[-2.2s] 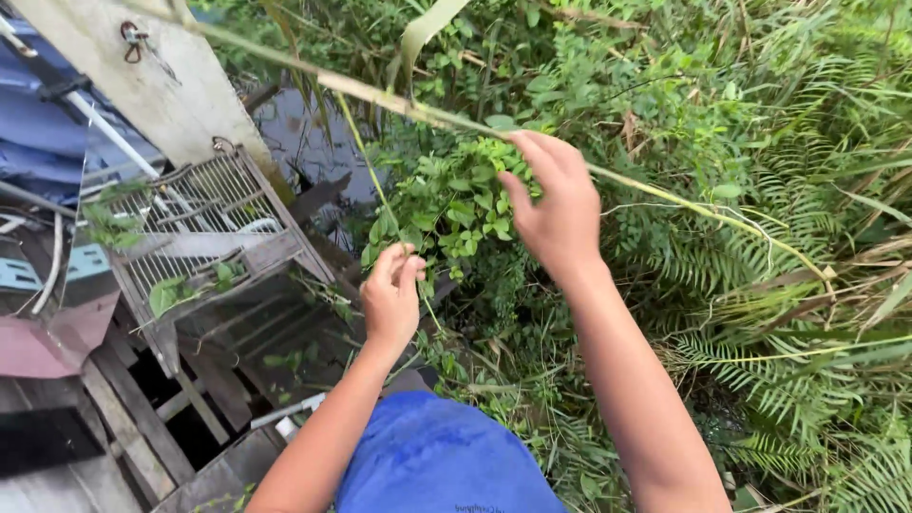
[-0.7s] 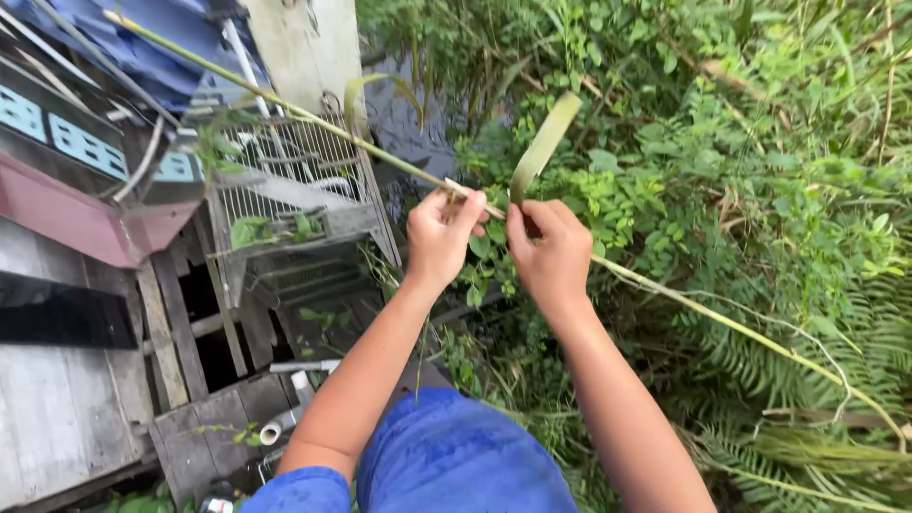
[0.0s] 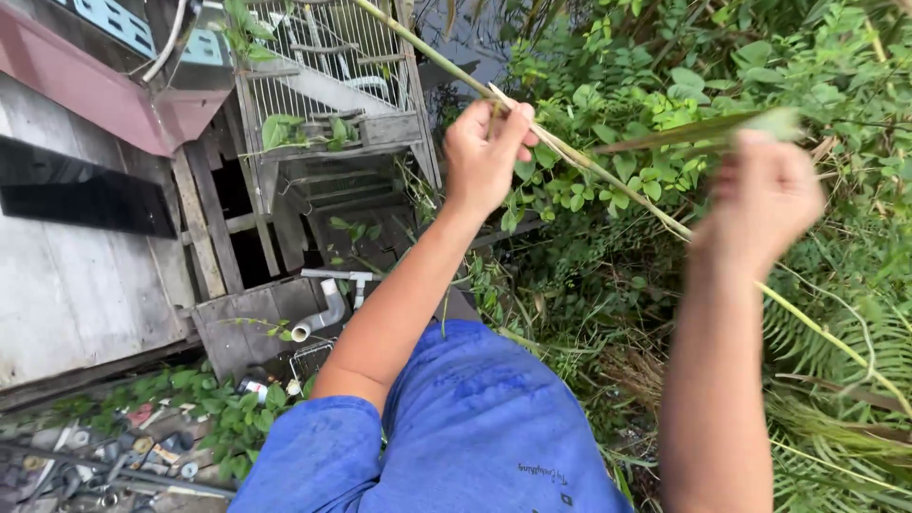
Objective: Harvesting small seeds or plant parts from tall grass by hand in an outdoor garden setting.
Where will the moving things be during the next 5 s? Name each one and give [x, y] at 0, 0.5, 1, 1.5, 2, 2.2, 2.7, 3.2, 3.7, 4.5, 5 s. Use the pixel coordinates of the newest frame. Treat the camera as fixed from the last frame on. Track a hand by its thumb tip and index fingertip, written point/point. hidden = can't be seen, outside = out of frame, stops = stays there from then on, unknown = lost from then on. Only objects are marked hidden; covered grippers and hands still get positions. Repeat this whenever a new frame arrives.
long yellow-green reed stalk: [598, 171] [606, 180] [612, 183] [626, 190] [645, 197] [639, 200] [664, 189] [665, 167] [642, 181] [701, 166] [656, 172]
broad pale green reed leaf: [698, 133] outside hidden hidden hidden hidden hidden hidden hidden hidden hidden
dry tan reed sheath: [534, 128] [526, 124] [529, 115] [538, 118] [556, 140] [555, 146] [590, 169] [588, 203] [599, 211] [606, 313] hidden
left hand: [526, 113]/[528, 117] [510, 108]/[509, 115] [498, 95]/[497, 104] [504, 95]/[503, 107] [520, 116]/[517, 120] [539, 130]/[534, 126] [513, 158]/[527, 162] [546, 254]/[550, 253] [578, 260]/[581, 257] [608, 278]/[634, 264] [438, 24]/[430, 11]
right hand: [742, 141]/[742, 175] outside outside outside [641, 246]/[665, 219] [586, 190]/[599, 156] [644, 178]/[641, 158] [632, 139]/[622, 131] [612, 160]/[602, 142] [648, 120]/[642, 108] [621, 146]/[612, 137]

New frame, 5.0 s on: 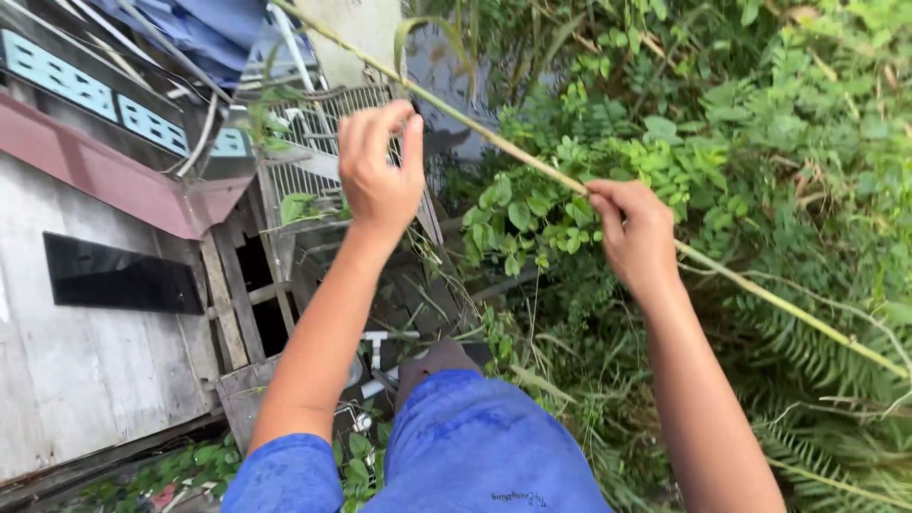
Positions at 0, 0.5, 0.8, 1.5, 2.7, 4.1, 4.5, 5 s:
long yellow-green reed stalk: [627, 217] [583, 250] [574, 264] [610, 267] [684, 193] [669, 212] [697, 196] [695, 206]
narrow curved reed leaf: [432, 23] [412, 96] [568, 152] hidden hidden hidden hidden hidden
short reed tip piece: hidden hidden hidden hidden [312, 90] [455, 166] [461, 269] hidden
left hand: [421, 119]/[414, 111] [378, 119]/[364, 124] [500, 153]/[484, 164] [561, 200]/[556, 187] [376, 196]/[371, 187] [470, 275]/[464, 275] [468, 281]/[467, 287] [444, 187]/[431, 176]
right hand: [593, 198]/[584, 191] [545, 234]/[539, 222] [526, 246]/[520, 241] [565, 253]/[557, 245] [552, 251]/[534, 247] [520, 157]/[504, 146] [536, 133]/[525, 114] [538, 156]/[523, 138]

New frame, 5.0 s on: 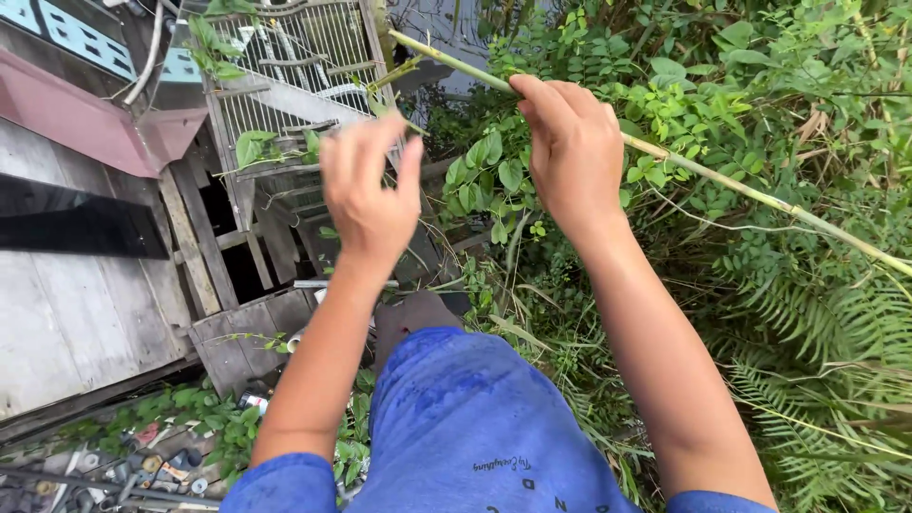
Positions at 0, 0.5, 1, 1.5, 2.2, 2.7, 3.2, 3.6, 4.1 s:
long yellow-green reed stalk: [712, 175] [710, 170] [686, 170] [703, 259] [694, 328] [628, 329] [596, 318] [565, 315] [579, 308]
thin pale wavy vine: [762, 229] [762, 229] [762, 229] [762, 229] [801, 301] [748, 299] [701, 314] [675, 283] [668, 282]
left hand: [421, 138]/[405, 125] [449, 129]/[443, 134] [506, 261]/[505, 263] [634, 296]/[675, 281] [595, 277]/[604, 275] [526, 293]/[554, 289] [557, 362]/[554, 339] [552, 347]/[543, 343] [534, 318]/[558, 309]
right hand: [533, 104]/[516, 81] [525, 120]/[507, 107] [506, 90]/[479, 96] [451, 156]/[432, 132] [800, 391]/[826, 380] [715, 395]/[710, 388] [669, 334]/[666, 328] [615, 327]/[610, 309] [584, 326]/[575, 322]

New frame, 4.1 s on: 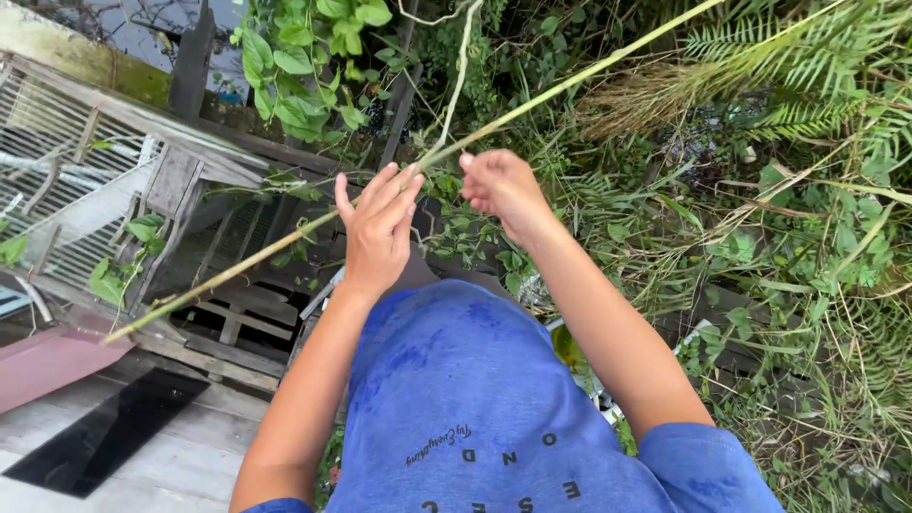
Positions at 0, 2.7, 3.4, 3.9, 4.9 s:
long yellow-green reed stalk: [439, 155] [835, 105] [718, 185] [707, 259] [841, 84]
left hand: [412, 202]/[422, 176] outside [795, 74]/[838, 67] [746, 166]/[762, 151] outside
right hand: [468, 161]/[465, 162] [670, 223]/[673, 226] [604, 309]/[611, 311] [645, 410]/[630, 403] [695, 338]/[717, 329]

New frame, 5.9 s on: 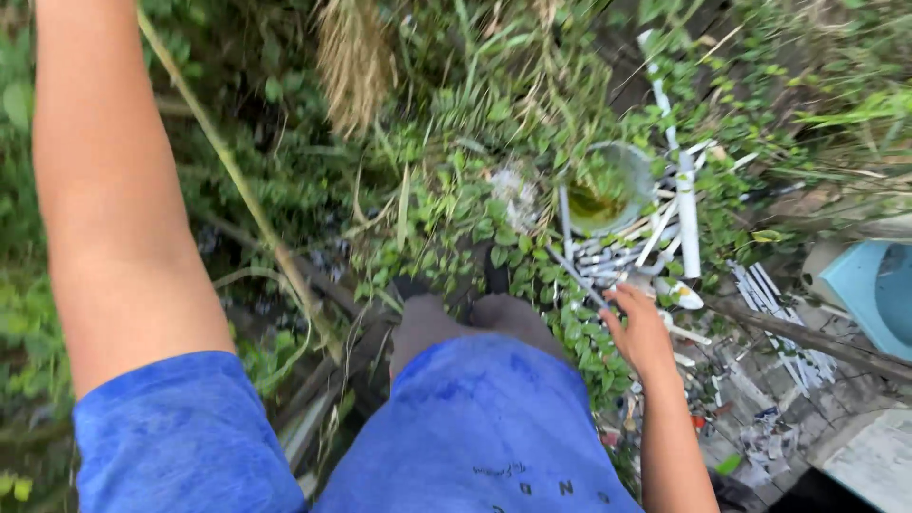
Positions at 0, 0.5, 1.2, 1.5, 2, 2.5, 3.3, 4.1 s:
long yellow-green reed stalk: hidden hidden [354, 145] [428, 111] [448, 85] [444, 98] outside outside
right hand: [604, 312]/[605, 294] [563, 288]/[560, 271] [546, 277]/[544, 261] [494, 192]/[495, 158] [530, 241]/[519, 240] [519, 261]/[524, 227] [574, 276]/[582, 259] [561, 276]/[565, 259]

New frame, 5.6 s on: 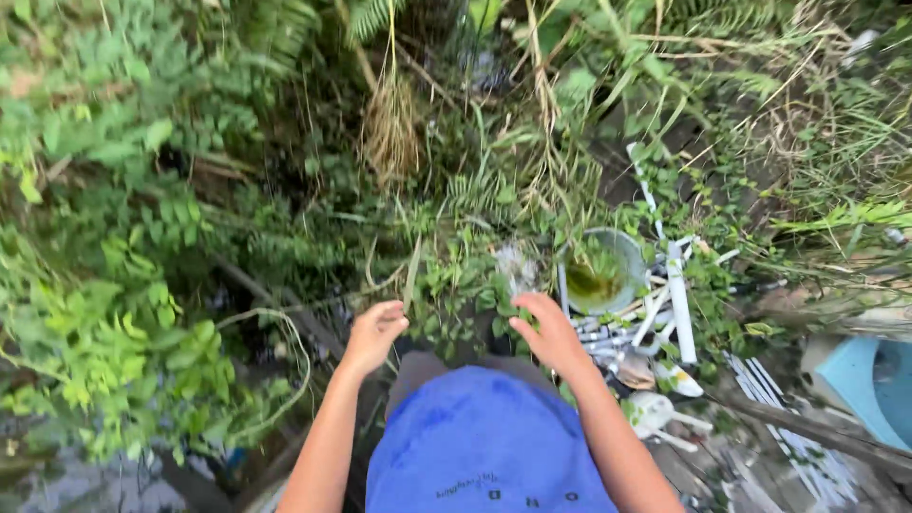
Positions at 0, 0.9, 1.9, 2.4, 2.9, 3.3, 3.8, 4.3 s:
thin green plant shoot: hidden hidden hidden hidden hidden hidden outside [114, 374]
left hand: [406, 319]/[401, 301] [448, 381]/[440, 359] [450, 378]/[446, 376] [421, 362]/[433, 325] [405, 396]/[409, 396] [351, 395]/[345, 389] [292, 424]/[290, 415] [269, 441]/[267, 434]
right hand: [513, 320]/[513, 302] [526, 341]/[517, 326] [550, 304]/[544, 300] [465, 437]/[412, 395] [444, 365]/[445, 361] [373, 359]/[372, 356] [37, 393]/[89, 355] [170, 384]/[169, 383]

